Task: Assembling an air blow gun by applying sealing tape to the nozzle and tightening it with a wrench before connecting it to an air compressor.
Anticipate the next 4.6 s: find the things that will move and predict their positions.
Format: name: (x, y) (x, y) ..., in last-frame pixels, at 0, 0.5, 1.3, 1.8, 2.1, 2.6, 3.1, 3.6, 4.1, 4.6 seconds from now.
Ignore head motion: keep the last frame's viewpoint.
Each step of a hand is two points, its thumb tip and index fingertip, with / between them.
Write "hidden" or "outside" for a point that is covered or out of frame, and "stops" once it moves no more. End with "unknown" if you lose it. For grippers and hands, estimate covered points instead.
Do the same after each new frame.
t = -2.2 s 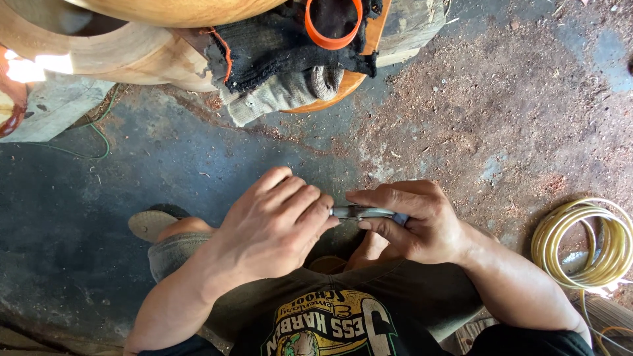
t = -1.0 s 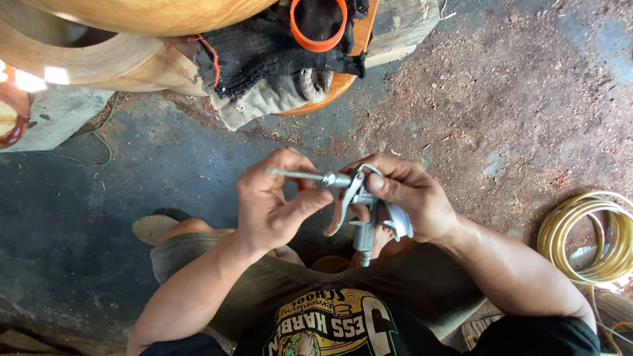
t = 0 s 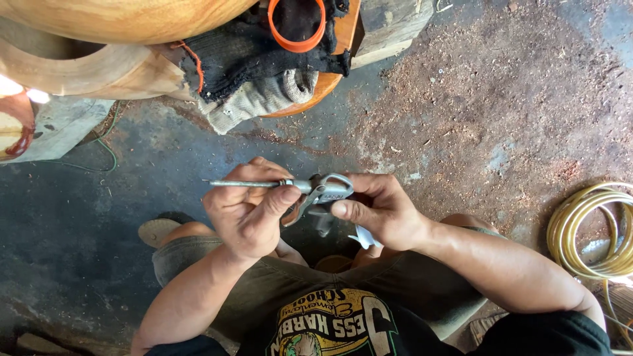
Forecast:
metal air blow gun with long nozzle: (321, 193) (326, 187) (325, 191) (330, 197) (326, 199) (327, 198) (329, 213) (330, 226) (277, 191) (206, 170)
orange plastic tape cover ring: (297, 22) (297, 22) (297, 22) (297, 22) (297, 22) (297, 22) (297, 22) (297, 22) (297, 22) (323, 32)
white sealing tape spool: (368, 236) (369, 233) (366, 238) (371, 240) (361, 241) (367, 241) (375, 249) (376, 248) (404, 99) (355, 341)
left hand: (292, 189)/(285, 180) (280, 202)/(276, 165) (286, 189)/(287, 169) (294, 196)/(296, 180) (294, 202)/(288, 182) (274, 214)/(280, 181) (303, 224)/(298, 201) (303, 228)/(342, 160) (289, 184)/(293, 186) (195, 180)/(211, 157)
right hand: (335, 208)/(319, 193) (347, 199)/(331, 198) (346, 207)/(327, 205) (350, 212)/(326, 201) (344, 219)/(329, 199) (347, 217)/(329, 201) (353, 217)/(329, 227) (351, 211)/(327, 222) (357, 89)/(379, 36) (328, 72)/(331, 59)

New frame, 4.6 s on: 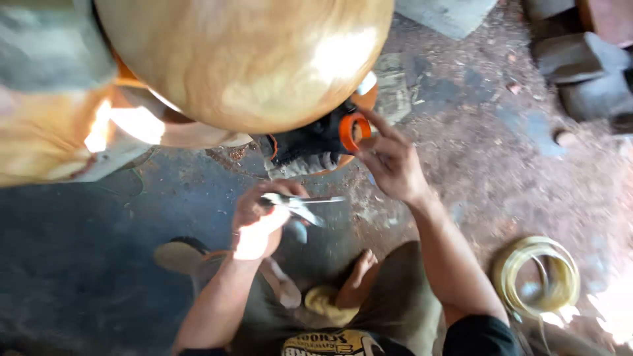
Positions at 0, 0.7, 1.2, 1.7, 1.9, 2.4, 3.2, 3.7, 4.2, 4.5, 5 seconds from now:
metal air blow gun with long nozzle: (289, 205) hidden hidden hidden hidden hidden outside outside hidden hidden hidden
orange plastic tape cover ring: (355, 132) hidden hidden hidden hidden hidden outside hidden hidden hidden hidden
white sealing tape spool: (391, 274) hidden hidden hidden hidden hidden outside hidden hidden hidden hidden

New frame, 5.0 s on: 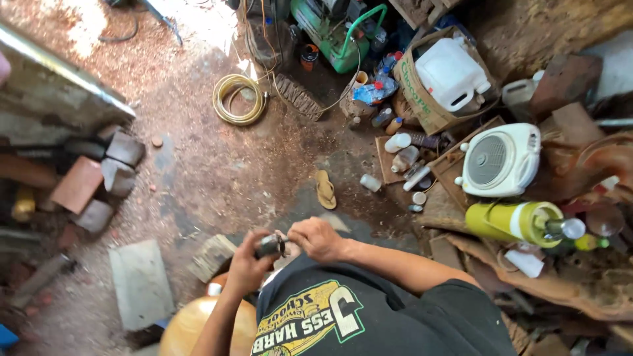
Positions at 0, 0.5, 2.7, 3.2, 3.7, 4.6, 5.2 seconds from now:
metal air blow gun with long nozzle: (269, 245) hidden hidden hidden (151, 67) outside outside
left hand: (277, 252)/(271, 234) (183, 209)/(181, 222) unknown
right hand: (291, 238)/(293, 239) (277, 122)/(278, 117) outside outside outside outside outside

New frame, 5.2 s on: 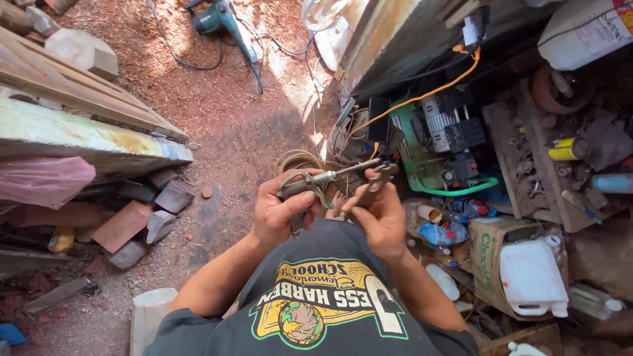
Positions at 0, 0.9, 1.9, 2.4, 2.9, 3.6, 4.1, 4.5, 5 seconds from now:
metal air blow gun with long nozzle: (302, 185) (326, 203) (333, 200) (335, 194) (335, 190) (339, 193) (345, 203) (356, 202) (357, 198)
flat rusty metal wrench: (368, 191) (362, 204) (366, 202) (369, 195) (372, 194) (372, 193) (382, 200) (385, 200) (381, 196)
left hand: (308, 194)/(319, 173) (336, 218)/(346, 184) (346, 210)/(357, 185) (347, 202)/(359, 181) (348, 199)/(362, 178) (352, 205)/(361, 180) (355, 211)/(359, 177) (341, 220)/(357, 174) (334, 206)/(350, 175)
right hand: (357, 209)/(370, 176) (347, 207)/(359, 193) (354, 203)/(366, 189) (356, 199)/(365, 187) (359, 200)/(370, 185) (359, 203)/(367, 186) (369, 205)/(375, 192) (375, 210)/(379, 193) (381, 214)/(377, 186)

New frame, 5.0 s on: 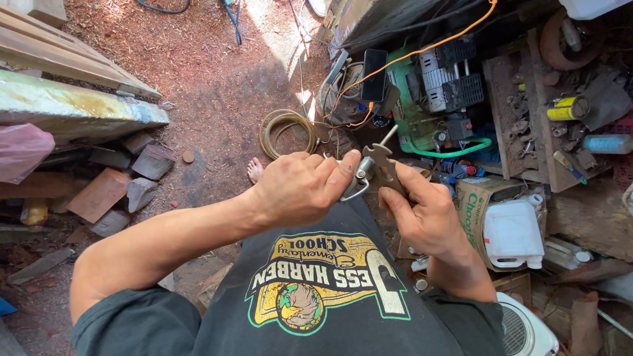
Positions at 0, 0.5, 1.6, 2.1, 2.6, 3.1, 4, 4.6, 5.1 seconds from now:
metal air blow gun with long nozzle: (360, 175) (355, 177) (348, 173) (346, 171) (327, 145) (278, 147) (318, 164) (319, 182) (308, 172)
flat rusty metal wrench: (387, 171) (381, 172) (370, 172) (367, 170) (391, 138) (378, 159) (345, 162) (349, 169) (360, 176)
left hand: (335, 184)/(353, 149) (329, 187)/(345, 153) (323, 182)/(338, 152) (321, 180)/(335, 151) (309, 155)/(322, 127) (285, 157)/(293, 131) (328, 175)/(334, 149) (330, 191)/(333, 163) (318, 184)/(323, 154)
right hand: (385, 192)/(382, 161) (382, 195)/(375, 161) (377, 191)/(367, 165) (375, 190)/(363, 162) (395, 141)/(382, 140) (386, 166)/(373, 157) (353, 177)/(342, 156) (352, 184)/(350, 157) (369, 182)/(352, 167)

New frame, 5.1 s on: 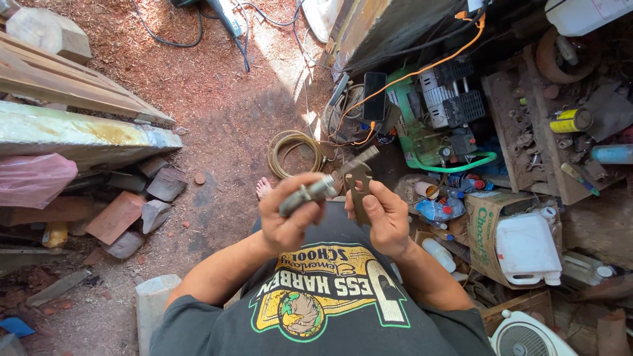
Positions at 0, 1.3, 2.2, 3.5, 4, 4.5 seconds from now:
metal air blow gun with long nozzle: (309, 194) (335, 191) (345, 210) (241, 171) (219, 191) (175, 241)
flat rusty metal wrench: (360, 196) (368, 183) (381, 200) hidden hidden hidden
left hand: (318, 205)/(322, 177) (347, 201)/(348, 166) (347, 218)/(355, 180) (251, 169)/(253, 171) (225, 188)/(228, 192) (177, 219)/(180, 231)
right hand: (369, 201)/(353, 187) (364, 195)/(361, 180) (375, 205)/(374, 189) unknown

